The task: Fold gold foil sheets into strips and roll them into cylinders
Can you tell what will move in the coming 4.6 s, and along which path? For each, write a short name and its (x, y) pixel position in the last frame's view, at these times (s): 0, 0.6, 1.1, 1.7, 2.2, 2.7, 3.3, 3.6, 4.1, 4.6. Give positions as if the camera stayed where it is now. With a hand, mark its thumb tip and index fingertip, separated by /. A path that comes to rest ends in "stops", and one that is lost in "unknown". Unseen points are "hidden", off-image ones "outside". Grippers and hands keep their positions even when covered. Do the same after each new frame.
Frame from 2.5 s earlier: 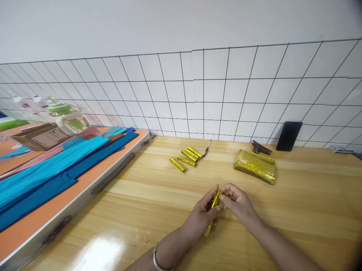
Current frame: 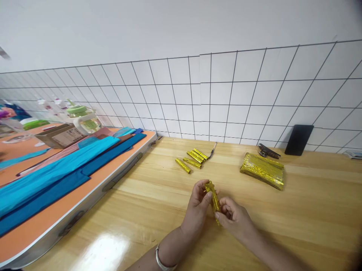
rolled gold foil sheet: (215, 201) (216, 203) (215, 204) (214, 205) (215, 202) (213, 198) (220, 202) (220, 205) (220, 212) (221, 211)
left hand: (211, 193)/(209, 182) (210, 190)/(209, 189) (208, 191)/(207, 190) (211, 194)/(210, 194) (214, 193)/(209, 185) (216, 197)/(208, 179) (221, 210)/(217, 185) (223, 214)/(220, 188) (218, 204)/(225, 196) (222, 206)/(226, 195)
right hand: (218, 214)/(218, 211) (221, 212)/(217, 208) (221, 215)/(217, 210) (220, 216)/(216, 211) (221, 213)/(218, 209) (220, 214)/(218, 211) (228, 205)/(223, 197) (227, 207)/(224, 202) (228, 204)/(228, 202) (228, 205)/(228, 203)

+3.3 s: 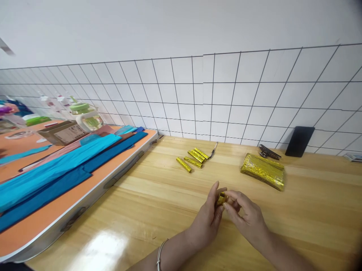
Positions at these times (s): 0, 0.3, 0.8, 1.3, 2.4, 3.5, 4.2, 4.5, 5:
rolled gold foil sheet: (221, 201) (222, 203) (221, 211) (222, 210) (222, 215) (225, 204) stops
left hand: (222, 209)/(218, 184) (224, 212)/(221, 188) (220, 202)/(226, 195) stops
right hand: (229, 204)/(225, 196) (229, 206)/(225, 201) (229, 203)/(229, 202) stops

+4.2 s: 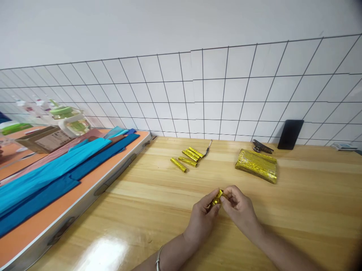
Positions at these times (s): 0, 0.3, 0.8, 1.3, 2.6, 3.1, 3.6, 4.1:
rolled gold foil sheet: (217, 200) (217, 200) (218, 200) (218, 203) (217, 203) (214, 205) (214, 205) (213, 217)
left hand: (220, 206)/(219, 191) (219, 206)/(219, 191) (219, 207)/(222, 192) (215, 205)/(222, 195) (214, 201)/(219, 197) (212, 199)/(214, 200) (211, 199)/(215, 198) (213, 201)/(214, 203)
right hand: (222, 198)/(224, 199) (222, 197)/(223, 197) (222, 198)/(223, 199) (222, 198)/(223, 200) (221, 197)/(223, 201) (221, 200)/(219, 202) (221, 201)/(217, 203) (221, 200)/(220, 202)

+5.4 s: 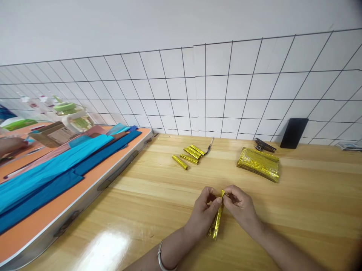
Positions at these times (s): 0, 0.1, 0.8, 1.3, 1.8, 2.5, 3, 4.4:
rolled gold foil sheet: (218, 215) (217, 214) (220, 200) (217, 199) (215, 211) (214, 214) (215, 219) (226, 216)
left hand: (221, 198)/(220, 200) (220, 196)/(220, 201) (226, 204)/(224, 188) (222, 203)/(222, 187) (219, 197)/(223, 188) (220, 197)/(222, 193) (218, 194)/(219, 194) (211, 193)/(209, 197)
right hand: (225, 196)/(224, 199) (225, 197)/(225, 200) (225, 196)/(224, 198) (222, 194)/(225, 198) (223, 194)/(225, 197) (223, 196)/(224, 199) (224, 198)/(222, 199) (219, 194)/(218, 194)

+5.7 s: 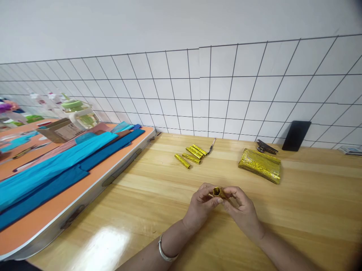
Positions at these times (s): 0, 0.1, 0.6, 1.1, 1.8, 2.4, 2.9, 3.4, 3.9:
rolled gold foil sheet: (222, 195) (222, 196) (219, 194) (224, 206) (223, 208) (222, 210) (220, 212) (217, 212) (215, 215)
left hand: (222, 199)/(222, 192) (222, 199)/(222, 192) (222, 200)/(224, 195) (224, 203)/(221, 194) (220, 204)/(219, 203) (218, 200)/(218, 203) (215, 197)/(218, 189) (214, 196)/(217, 192) (213, 197)/(217, 196)
right hand: (223, 200)/(223, 194) (223, 200)/(223, 195) (227, 199)/(224, 197) (230, 201)/(221, 190) (228, 199)/(225, 191) (227, 199)/(224, 192) (226, 201)/(223, 193) stops

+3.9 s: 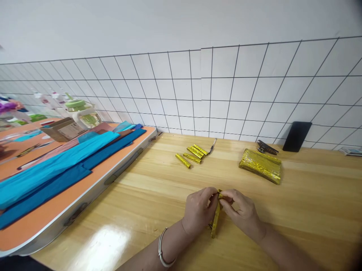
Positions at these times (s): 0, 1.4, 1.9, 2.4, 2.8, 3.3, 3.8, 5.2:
rolled gold foil sheet: (216, 214) (230, 212) (221, 182) (222, 184) (223, 184) (223, 181) (220, 192) (219, 193)
left hand: (214, 196)/(217, 196) (223, 200)/(219, 201) (205, 181)/(204, 183) (207, 182)/(208, 183) (207, 183)/(206, 185) (206, 181)/(204, 184) (219, 196)/(219, 189) (217, 197)/(219, 195)
right hand: (225, 202)/(222, 196) (225, 197)/(224, 194) (246, 186)/(241, 181) (239, 195)/(242, 192) (242, 194)/(242, 194) (242, 188)/(243, 190) (231, 194)/(230, 194) (224, 199)/(221, 189)

